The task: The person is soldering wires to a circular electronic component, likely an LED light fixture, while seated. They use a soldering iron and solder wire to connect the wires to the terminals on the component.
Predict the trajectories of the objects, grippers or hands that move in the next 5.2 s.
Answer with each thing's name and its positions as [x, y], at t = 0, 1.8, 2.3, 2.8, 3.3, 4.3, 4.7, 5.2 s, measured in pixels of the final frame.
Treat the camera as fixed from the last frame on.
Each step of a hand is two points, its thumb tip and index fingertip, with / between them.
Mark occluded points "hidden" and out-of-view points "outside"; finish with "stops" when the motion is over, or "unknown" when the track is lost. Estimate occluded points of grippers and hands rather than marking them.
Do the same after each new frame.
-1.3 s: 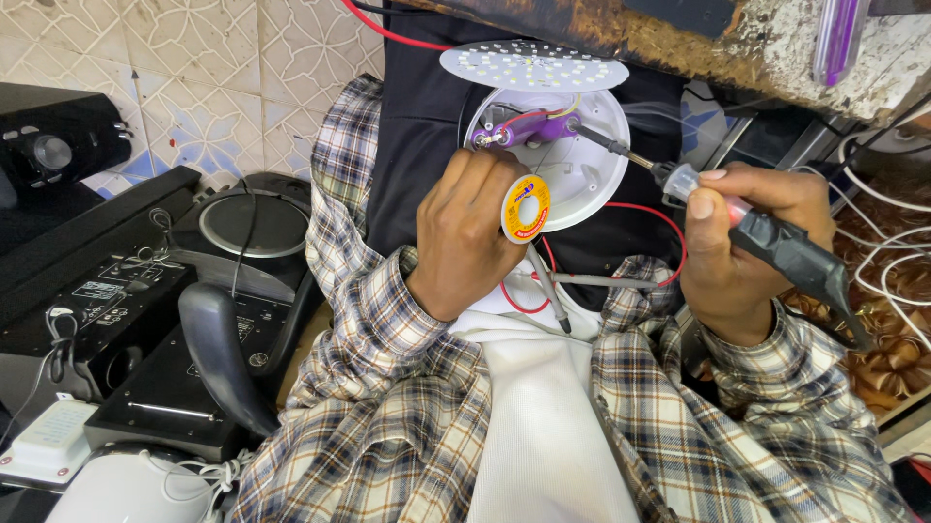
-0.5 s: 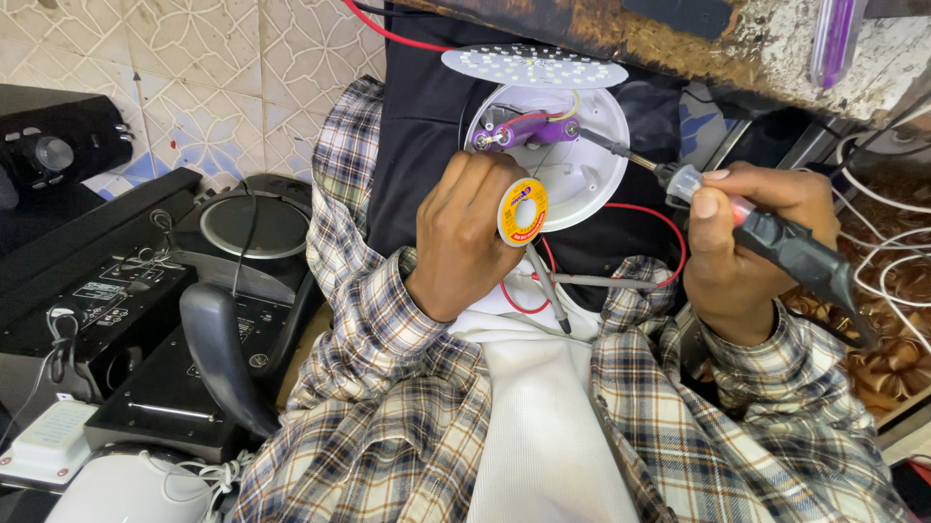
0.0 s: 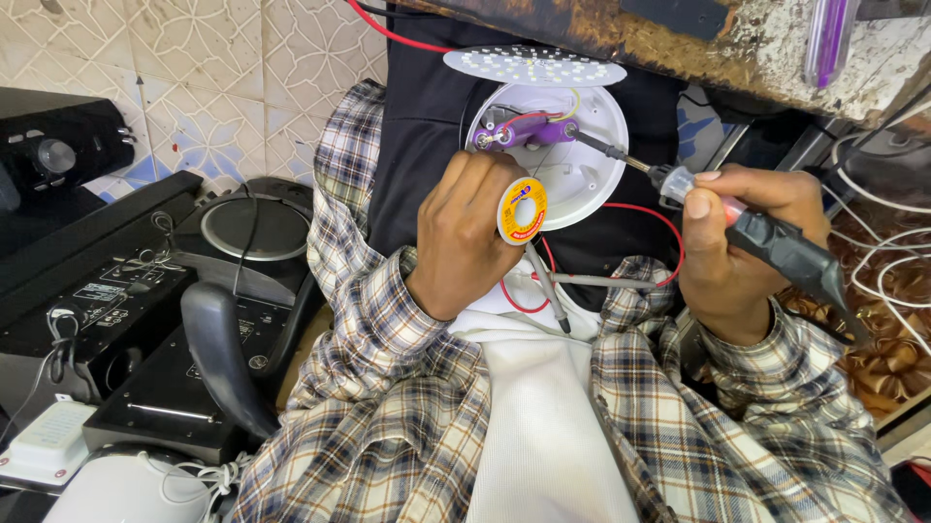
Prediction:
soldering iron: [710, 203] [797, 257] [812, 265] [816, 310] [797, 312] hidden hidden hidden
yellow solder wire spool: [521, 211] hidden outside stops
right hand: [709, 192]/[719, 184] [803, 283]/[835, 243] [795, 302]/[831, 270] [778, 346]/[807, 306] [743, 327]/[774, 305] unknown

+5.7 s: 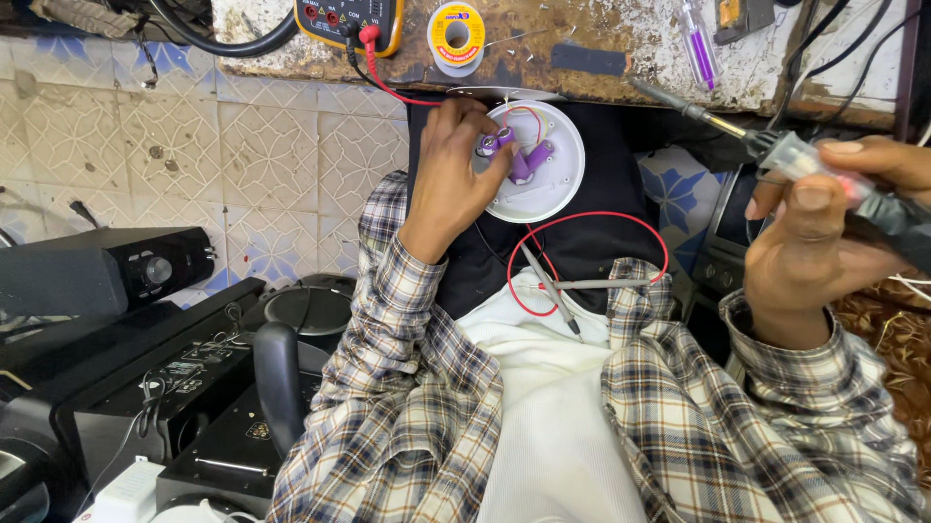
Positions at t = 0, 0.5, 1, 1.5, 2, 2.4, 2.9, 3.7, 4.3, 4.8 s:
soldering iron: [807, 167] [826, 172] [798, 188] [733, 211] [728, 214] [764, 211] [717, 199] [718, 186] [706, 180] [697, 183]
wired purple battery cells: [514, 155] [518, 153] [518, 154] [507, 142] [495, 134] [487, 135] [497, 142] [517, 156] [512, 156] [497, 151]
left hand: [510, 147]/[497, 136] [508, 157]/[496, 125] [507, 161]/[493, 121] [531, 154]/[522, 146] [522, 165]/[525, 143] [517, 155]/[523, 156] [510, 154]/[512, 149] [490, 177]/[512, 159] [507, 158]/[516, 128] [486, 118]/[475, 101]
right hand: [820, 181]/[857, 164] [836, 196]/[872, 179] [789, 227]/[824, 195] [716, 244]/[725, 226] [711, 246]/[722, 231] [738, 246]/[745, 234] [691, 232]/[687, 205] [697, 222]/[693, 197] [683, 219]/[682, 192] [680, 217]/[683, 199]

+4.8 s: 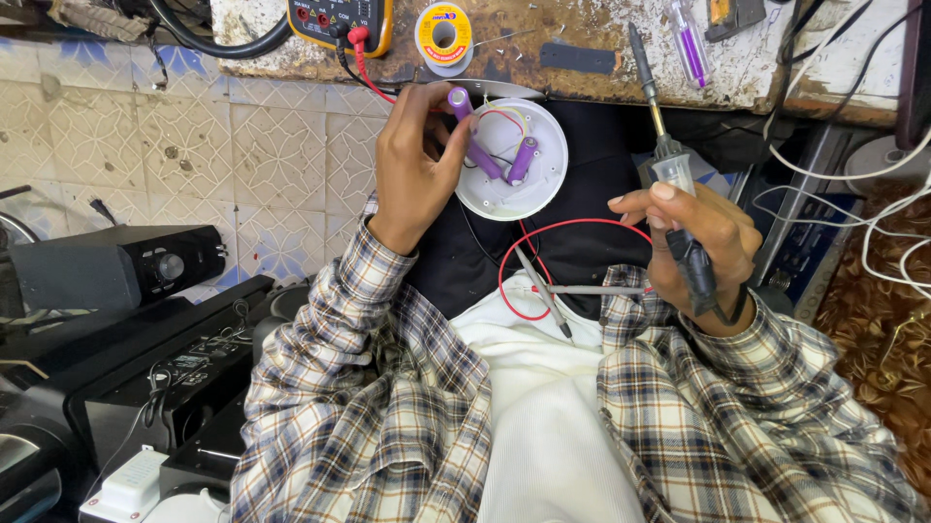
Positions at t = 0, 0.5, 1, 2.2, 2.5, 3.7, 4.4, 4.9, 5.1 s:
soldering iron: [675, 180] [679, 178] [681, 170] [682, 177] [680, 149] [600, 116] [591, 124] [577, 137] [576, 137]
yellow solder wire spool: [444, 38] [444, 38] [444, 38] [311, 48] [369, 110] [407, 131] stops
left hand: [470, 116]/[459, 100] [474, 117]/[450, 114] [491, 80]/[458, 36] [351, 48]/[325, 21] [425, 106]/[416, 102] [428, 127]/[427, 119] stops
right hand: [660, 215]/[661, 196] [666, 208]/[665, 193] [666, 200]/[669, 185] [669, 214]/[691, 191] [679, 169]/[701, 143] [587, 117]/[597, 101] [577, 128]/[586, 112] [563, 146]/[575, 127] [563, 146]/[575, 127]

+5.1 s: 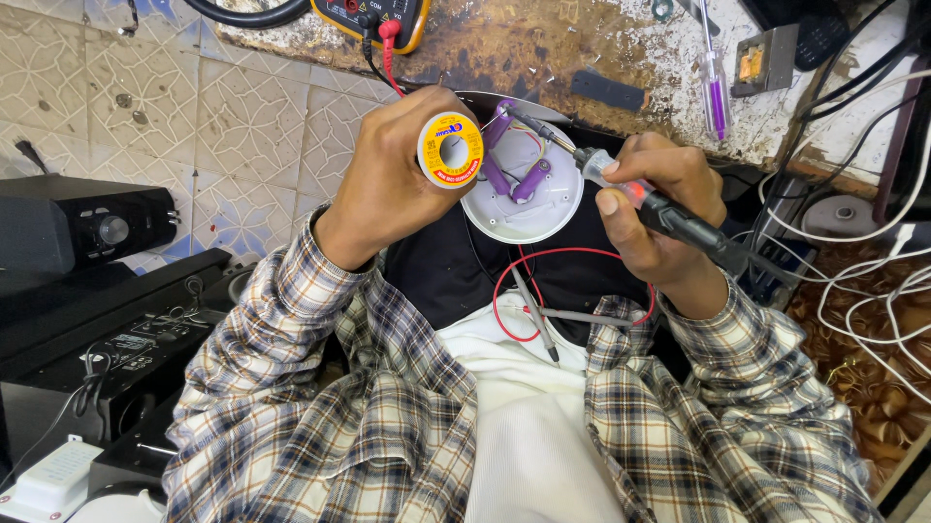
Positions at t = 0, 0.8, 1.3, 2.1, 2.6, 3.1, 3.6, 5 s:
soldering iron: [623, 182] [623, 181] [639, 175] [627, 180] [638, 171] [633, 174] [628, 180] [625, 183]
right hand: [609, 190]/[621, 170] [610, 190]/[623, 170] [627, 185]/[638, 166] [617, 190]/[627, 170] [629, 178]/[636, 162] [622, 183]/[634, 165] [616, 190]/[626, 170] [612, 193]/[622, 174]

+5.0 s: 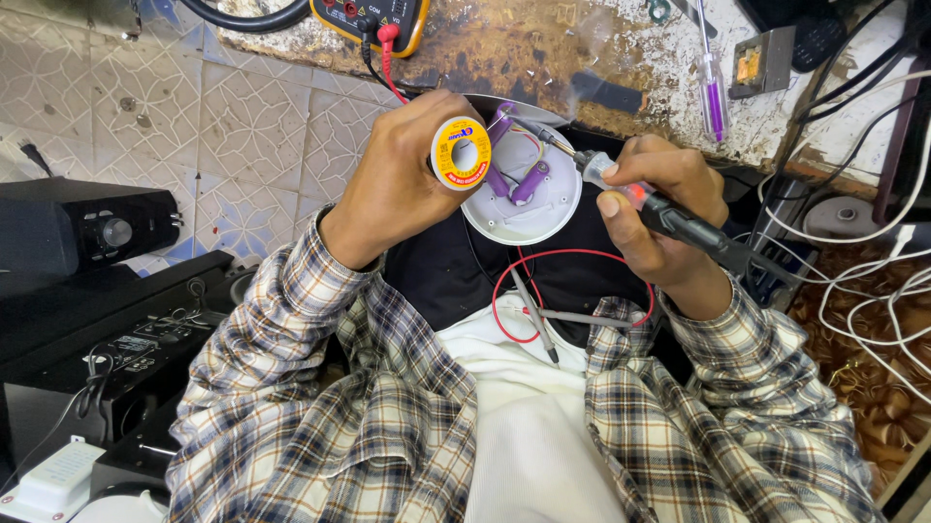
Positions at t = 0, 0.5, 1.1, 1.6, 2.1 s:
soldering iron: [623, 183] [623, 183] [640, 175] [748, 150] outside
yellow solder wire spool: [461, 153] [450, 144] [441, 34] outside [493, 2]
left hand: [485, 152]/[479, 144] [476, 139]/[473, 138] [496, 47]/[446, 32] [505, 20]/outside [508, 42]/outside
right hand: [610, 193]/[619, 175] [610, 193]/[620, 175] [634, 186]/[641, 167] [753, 150]/[756, 136] outside

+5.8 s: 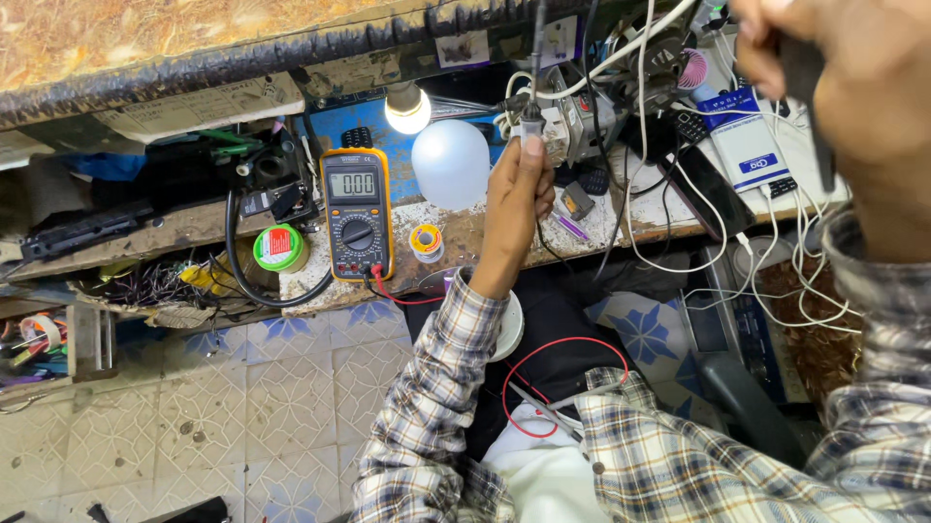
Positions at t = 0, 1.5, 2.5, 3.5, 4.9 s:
flat metal file: [804, 80] [586, 81] [568, 74] hidden [574, 79]
left hand: [533, 141]/[545, 169] [537, 131]/[547, 152] [543, 130]/[549, 149] [537, 131]/[549, 135] [537, 131]/[546, 149]
right hand: [753, 17]/[756, 68] [574, 113]/[575, 45] [568, 129]/[567, 60] [595, 133]/[593, 71] [591, 171]/[590, 98]

